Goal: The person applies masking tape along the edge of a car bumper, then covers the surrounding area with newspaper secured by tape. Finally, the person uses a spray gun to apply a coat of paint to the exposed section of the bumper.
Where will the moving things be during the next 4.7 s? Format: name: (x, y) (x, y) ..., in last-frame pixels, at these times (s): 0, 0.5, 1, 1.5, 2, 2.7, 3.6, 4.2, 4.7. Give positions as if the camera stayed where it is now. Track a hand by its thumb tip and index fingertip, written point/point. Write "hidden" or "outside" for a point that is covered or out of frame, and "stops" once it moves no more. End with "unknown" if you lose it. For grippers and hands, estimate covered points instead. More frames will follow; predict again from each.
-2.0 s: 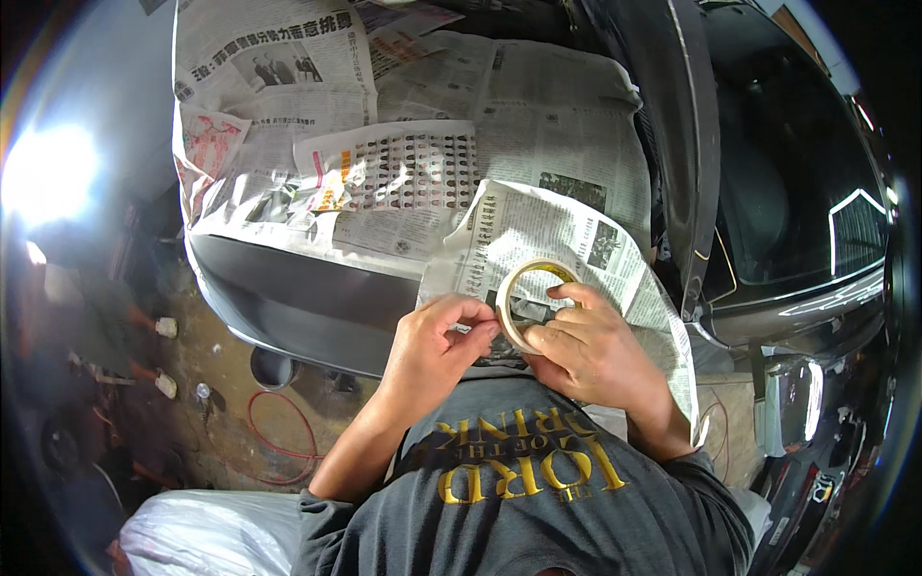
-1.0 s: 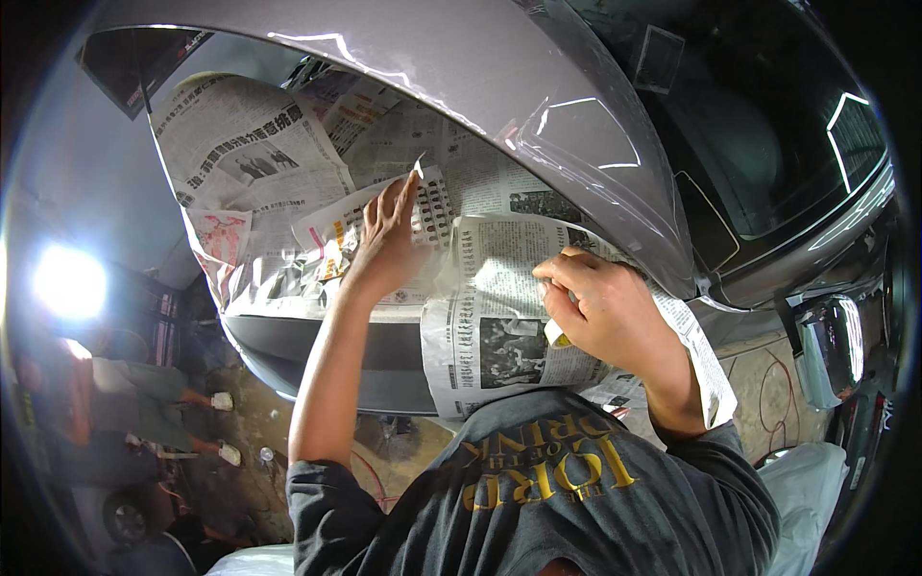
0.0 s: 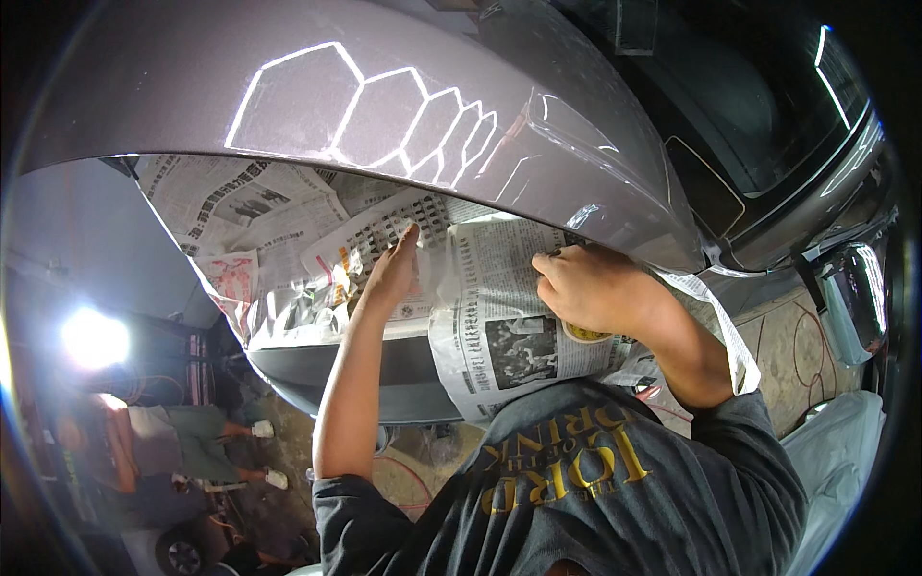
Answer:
masking tape roll: (586, 328) (585, 325) (586, 325) (585, 326) (568, 336) (497, 297) (531, 330) (531, 247) (535, 439)
newspaper sheet with black-and-white photo: (536, 320) (537, 321) (538, 321) (537, 321) (538, 322) (567, 301) stops
left hand: (409, 229)/(420, 254) (375, 201)/(396, 205) (453, 233)/(440, 228) (451, 238)/(444, 227) (440, 211)/(416, 196) (481, 336)/(470, 319) (520, 363)/(507, 359) (518, 401)/(503, 399) (498, 416)/(499, 414)
right hand: (548, 279)/(556, 277) (548, 280)/(553, 275) (546, 278)/(554, 275) (542, 275)/(553, 277) (539, 295)/(550, 294) (521, 343)/(509, 327) (572, 350)/(543, 351) (546, 269)/(529, 242) (515, 418)/(499, 422)

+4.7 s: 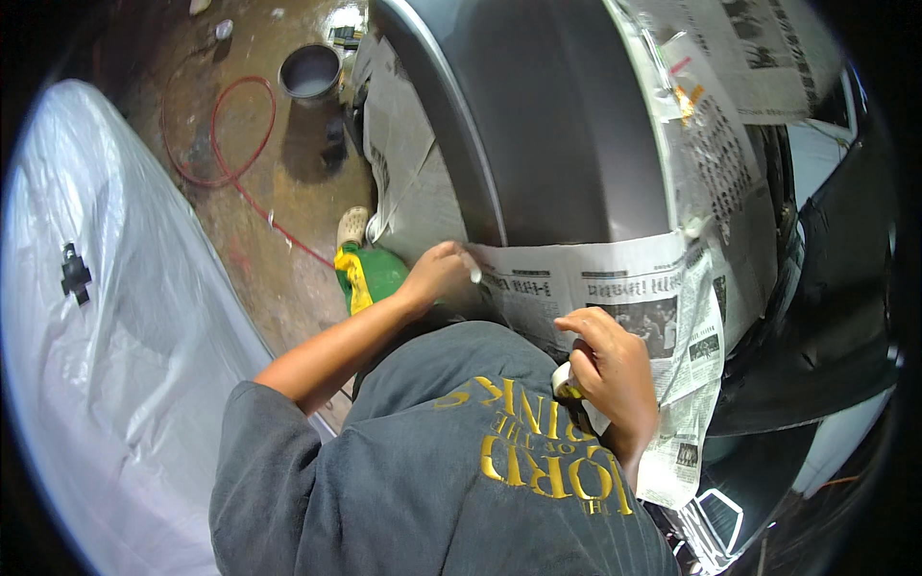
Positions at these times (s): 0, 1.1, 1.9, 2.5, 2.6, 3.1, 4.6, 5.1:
masking tape roll: (569, 382) (497, 354) (495, 351) (492, 357) (491, 358) hidden (605, 481) (614, 487)
newspaper sheet with black-and-white photo: (619, 331) (611, 334) (605, 333) (593, 343) (590, 342) (632, 356) (620, 400) (627, 405)
left hand: (466, 264)/(468, 264) (471, 234)/(465, 228) (473, 231)/(449, 222) (448, 248)/(455, 227) (446, 248)/(452, 227) (567, 368)/(587, 368) (644, 464)/(652, 457) (619, 479)/(626, 473)
right hand: (582, 347)/(567, 326) (494, 317)/(484, 288) (494, 315)/(483, 286) (487, 321)/(476, 294) (487, 324)/(474, 298) (517, 357)/(517, 353) (607, 486)/(613, 480) (608, 486)/(612, 480)

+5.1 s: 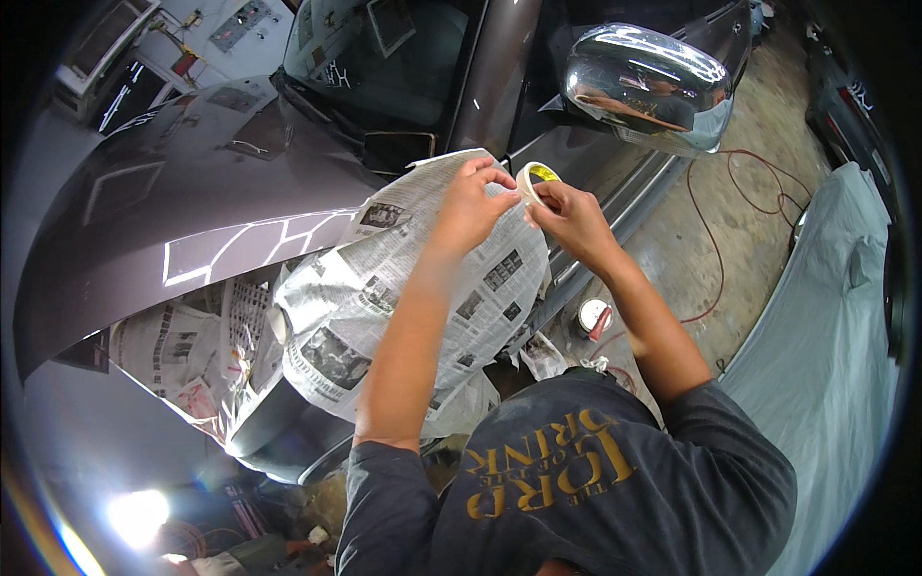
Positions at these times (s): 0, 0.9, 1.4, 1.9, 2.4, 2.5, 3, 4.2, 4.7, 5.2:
masking tape roll: (539, 187) (545, 187) (547, 184) (547, 234) (525, 176) (519, 182) (550, 186) (198, 398) (211, 385) (219, 391)
newspaper sheet with black-and-white photo: (411, 288) (392, 300) (399, 294) (411, 281) (414, 281) (403, 299) (382, 333) (357, 325) stops
left hand: (516, 199)/(509, 189) (521, 197)/(513, 195) (509, 193)/(504, 196) (501, 193)/(498, 190) (490, 174)/(478, 152) (493, 177)/(482, 153) (505, 209)/(494, 194) (374, 540)/(375, 539) (242, 462)/(244, 461) (242, 430)/(240, 428)
right hand: (533, 208)/(533, 194) (533, 209)/(531, 195) (540, 204)/(540, 193) (524, 191)/(532, 190) (493, 149)/(501, 144) (492, 151)/(504, 143) (521, 152)/(540, 153) (219, 419)/(218, 412) (234, 416)/(226, 406) (243, 424)/(232, 414)

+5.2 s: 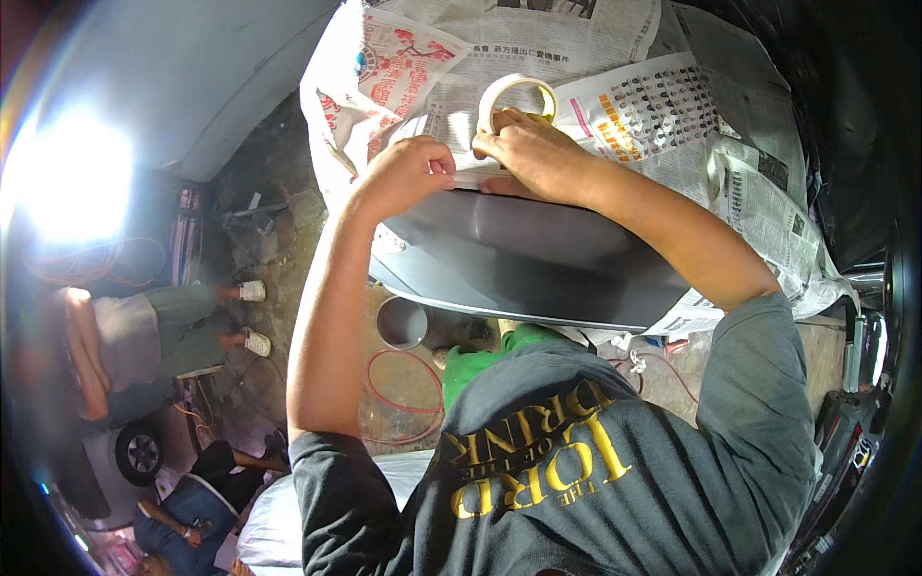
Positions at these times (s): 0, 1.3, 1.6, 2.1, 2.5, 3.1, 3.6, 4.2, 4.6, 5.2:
masking tape roll: (517, 107) (621, 132) (620, 125) (586, 114) (619, 105) (572, 109) (518, 171) hidden hidden hidden
left hand: (450, 182)/(445, 175) (482, 173)/(487, 165) (545, 184)/(543, 181) (549, 196)/(545, 192) (559, 276)/(561, 264) (459, 378)/(458, 376) (446, 415)/(446, 415) (365, 396)/(355, 397) (307, 386)/(301, 379) (318, 366)/(326, 367)
right hand: (494, 185)/(484, 153) (594, 193)/(580, 161) (591, 181)/(575, 150) (574, 173)/(558, 147) (601, 133)/(583, 109) (585, 124)/(551, 97) (469, 386)/(458, 377) (487, 393)/(511, 379) (453, 419)/(482, 409) (334, 399)/(346, 383)

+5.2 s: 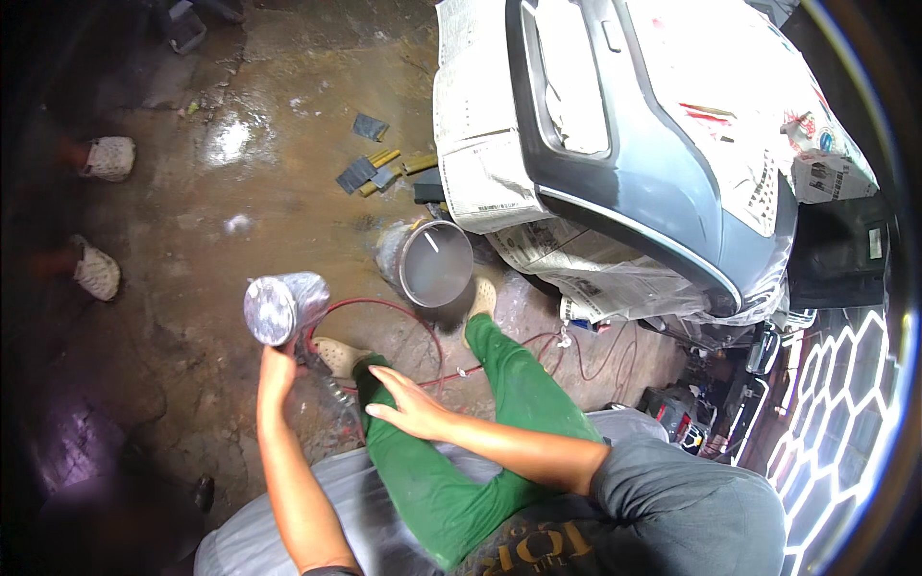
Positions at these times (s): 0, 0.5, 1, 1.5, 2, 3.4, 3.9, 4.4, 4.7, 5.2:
paint spray gun: (285, 328) (231, 320) (466, 275) (555, 165) (563, 122) (546, 28) (538, 34) (537, 28) (539, 28) (537, 18)
left hand: (294, 330)/(302, 331) (236, 321)/(250, 322) (436, 299)/(388, 257) (420, 235)/(414, 217) (462, 181)/(469, 190) (433, 11)/(424, 27) outside (544, 20)/outside (546, 34)/outside (540, 27)/outside
right hand: (372, 406)/(377, 367) (334, 407)/(327, 395) (375, 333)/(381, 291) (486, 176)/(505, 177) (494, 141)/(511, 144) (495, 64)/(520, 72) (476, 65)/(501, 71) (495, 54)/(512, 62) (501, 48)/(515, 58) (499, 32)/(510, 43)

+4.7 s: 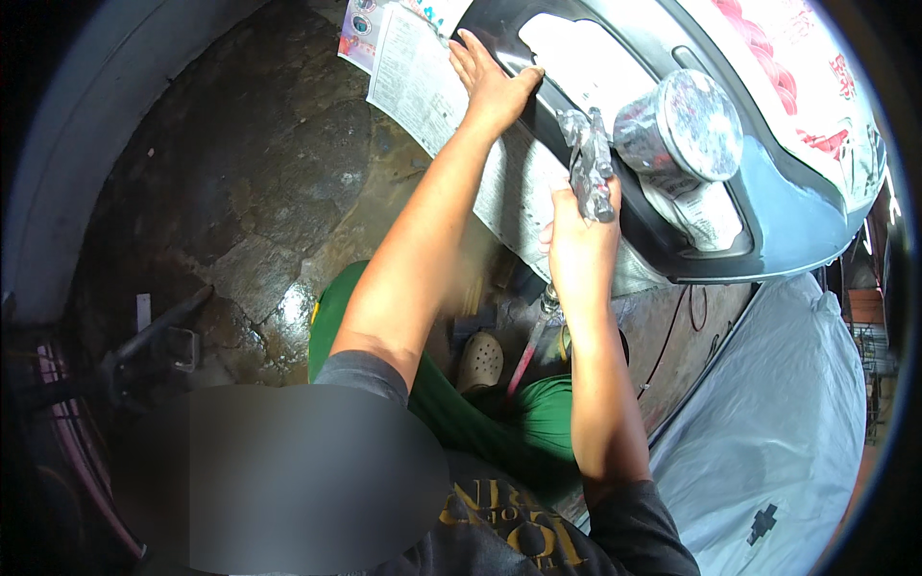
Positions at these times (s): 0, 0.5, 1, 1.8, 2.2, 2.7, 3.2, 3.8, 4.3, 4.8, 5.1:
paint spray gun: (617, 153) (597, 132) (636, 181) (619, 173) (599, 161) (622, 182) (639, 184) (582, 142) (608, 166) (681, 236) (654, 195)
left hand: (546, 74)/(457, 36) (530, 69)/(439, 16) outside (373, 214)/(361, 200) (333, 301)/(369, 325) outside (502, 30)/(460, 0) (504, 114)/(490, 68) (512, 114)/(527, 78) (531, 118)/(533, 85) (534, 137)/(541, 99)
right hand: (557, 184)/(572, 172) (539, 165)/(553, 157) (568, 205)/(586, 188) (550, 205)/(570, 184) (540, 194)/(555, 173) (555, 214)/(568, 199) (576, 216)/(590, 198) (530, 175)/(558, 157) (547, 200)/(573, 178) (620, 250)/(635, 247) (593, 214)/(612, 207)

